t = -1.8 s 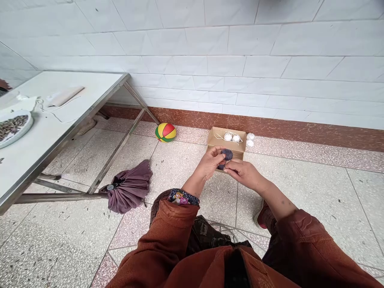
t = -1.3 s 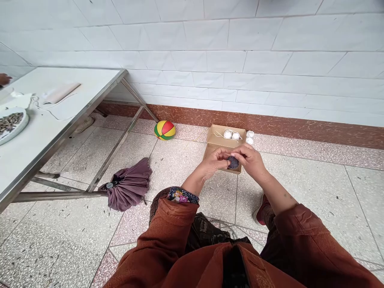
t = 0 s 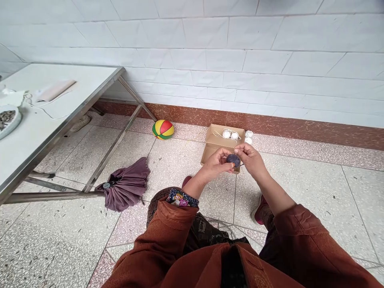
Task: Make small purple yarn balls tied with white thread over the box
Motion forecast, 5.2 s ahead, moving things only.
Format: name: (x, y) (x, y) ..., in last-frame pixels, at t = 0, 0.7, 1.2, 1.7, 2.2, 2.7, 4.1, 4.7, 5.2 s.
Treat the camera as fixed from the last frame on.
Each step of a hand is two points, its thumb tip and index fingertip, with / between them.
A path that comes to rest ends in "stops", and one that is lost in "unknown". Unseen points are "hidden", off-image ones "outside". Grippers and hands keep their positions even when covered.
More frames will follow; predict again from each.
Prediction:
purple yarn ball: (233, 161) (226, 154) (228, 155) (232, 158) (225, 151) (232, 162) (225, 153) (226, 151) (235, 162)
left hand: (237, 165)/(231, 157) (231, 158)/(228, 149) (232, 158)/(228, 150) (232, 161)/(228, 153) (226, 156)/(220, 149) (233, 166)/(229, 159) (228, 159)/(221, 150) (226, 156)/(221, 148) (235, 168)/(232, 159)
right hand: (234, 150)/(235, 150) (232, 157)/(231, 160) (234, 155)/(233, 157) (234, 150)/(234, 154) (227, 163)/(227, 166) (234, 153)/(233, 156) (227, 168)/(226, 171) (226, 162)/(228, 167) (241, 144)/(239, 149)

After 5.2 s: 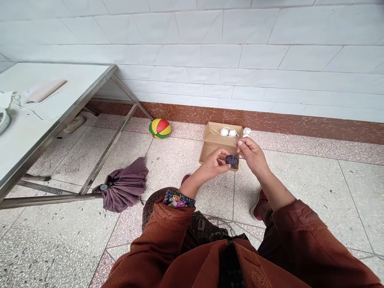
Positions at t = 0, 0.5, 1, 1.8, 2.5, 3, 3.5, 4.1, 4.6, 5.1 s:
purple yarn ball: (232, 161) (231, 159) (228, 157) (221, 151) (225, 153) (232, 162) (219, 151) (226, 155) (228, 160) (221, 144)
left hand: (232, 167)/(230, 158) (234, 160)/(230, 156) (231, 159)/(227, 154) (223, 156)/(219, 147) (225, 158)/(222, 149) (232, 168)/(229, 157) (222, 156)/(218, 148) (227, 161)/(223, 148) (228, 166)/(225, 156) (225, 150)/(221, 142)
right hand: (237, 142)/(236, 148) (236, 142)/(234, 147) (232, 147)/(232, 152) (225, 162)/(225, 167) (228, 156)/(226, 159) (232, 151)/(231, 154) (223, 163)/(224, 167) (227, 156)/(226, 159) stops

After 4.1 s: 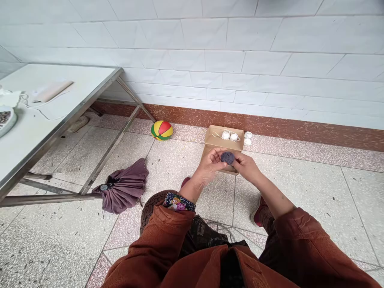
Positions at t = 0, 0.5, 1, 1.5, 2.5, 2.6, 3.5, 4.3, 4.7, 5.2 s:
purple yarn ball: (227, 158) (229, 163) (223, 147) (231, 149) (226, 149) (224, 150) (234, 159) (230, 158) (221, 155) (218, 153)
left hand: (229, 164)/(225, 152) (230, 170)/(227, 160) (227, 153)/(223, 145) (233, 156)/(231, 145) (228, 154)/(226, 147) (227, 155)/(224, 148) (233, 166)/(234, 154) (229, 165)/(231, 149) (224, 162)/(225, 153) (222, 159)/(222, 148)
right hand: (229, 159)/(228, 162) (231, 157)/(230, 161) (229, 159)/(228, 162) (234, 151)/(234, 155) (229, 158)/(228, 161) (228, 158)/(228, 162) (237, 147)/(237, 151) (231, 151)/(232, 155) (226, 157)/(226, 160) (224, 159)/(225, 163)

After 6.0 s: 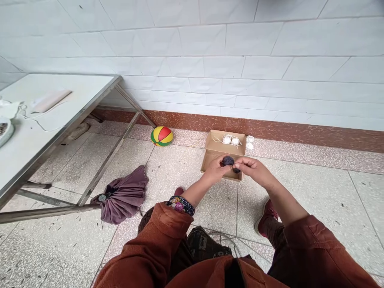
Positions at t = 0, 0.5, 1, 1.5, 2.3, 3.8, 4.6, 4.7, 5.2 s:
purple yarn ball: (227, 162) (229, 160) (217, 158) (238, 168) (236, 167) (228, 161) (235, 169) (233, 165) (228, 163)
left hand: (233, 167)/(233, 159) (231, 167)/(232, 154) (222, 162)/(222, 155) (238, 174)/(242, 156) (238, 175)/(240, 158) (226, 163)/(233, 157) (235, 173)/(241, 158) (234, 170)/(238, 159) (233, 169)/(227, 158)
right hand: (235, 165)/(235, 170) (241, 158)/(239, 162) (234, 173)/(231, 175) (239, 159)/(241, 166) (236, 161)/(239, 167) (233, 168)/(234, 171) (237, 158)/(239, 163) (234, 162)/(235, 166) (234, 166)/(234, 171)

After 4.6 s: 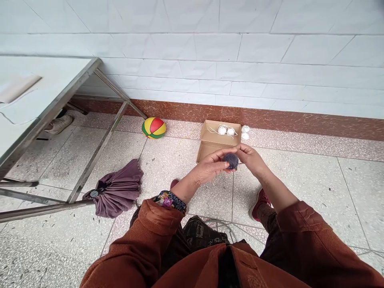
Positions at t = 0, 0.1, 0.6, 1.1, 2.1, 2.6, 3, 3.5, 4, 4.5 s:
purple yarn ball: (230, 161) (228, 157) (222, 154) (230, 158) (228, 157) (228, 162) (217, 150) (229, 159) (217, 150) (229, 161)
left hand: (230, 165)/(236, 150) (228, 163)/(233, 150) (228, 160)/(222, 149) (232, 167)/(228, 153) (229, 165)/(229, 151) (228, 169)/(228, 151) (221, 155)/(217, 146) (229, 166)/(228, 151) (221, 156)/(217, 147) (229, 167)/(228, 150)
right hand: (232, 149)/(234, 155) (229, 153)/(230, 157) (229, 158)/(229, 162) (230, 153)/(230, 156) (228, 154)/(230, 160) (233, 149)/(234, 155) (220, 166)/(221, 170) (231, 152)/(230, 155) (223, 162)/(221, 164) (228, 153)/(228, 156)

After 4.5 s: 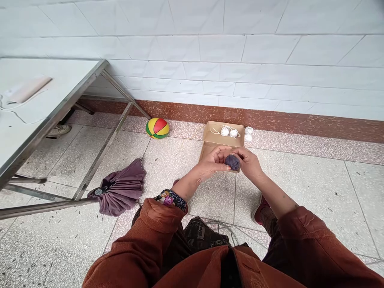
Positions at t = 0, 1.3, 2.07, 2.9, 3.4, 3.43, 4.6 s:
purple yarn ball: (232, 162) (225, 160) (222, 154) (222, 147) (225, 143) (223, 142) (221, 146)
left hand: (231, 169)/(231, 152) (228, 165)/(224, 156) (227, 160)/(222, 151) (224, 154)/(222, 140) (225, 147)/(227, 135) (224, 146)/(225, 135) (226, 152)/(223, 143)
right hand: (231, 154)/(231, 158) (230, 153)/(230, 158) (226, 157)/(226, 161) (227, 148)/(227, 151) (229, 146)/(229, 151) (227, 148)/(228, 152) (225, 150)/(224, 154)

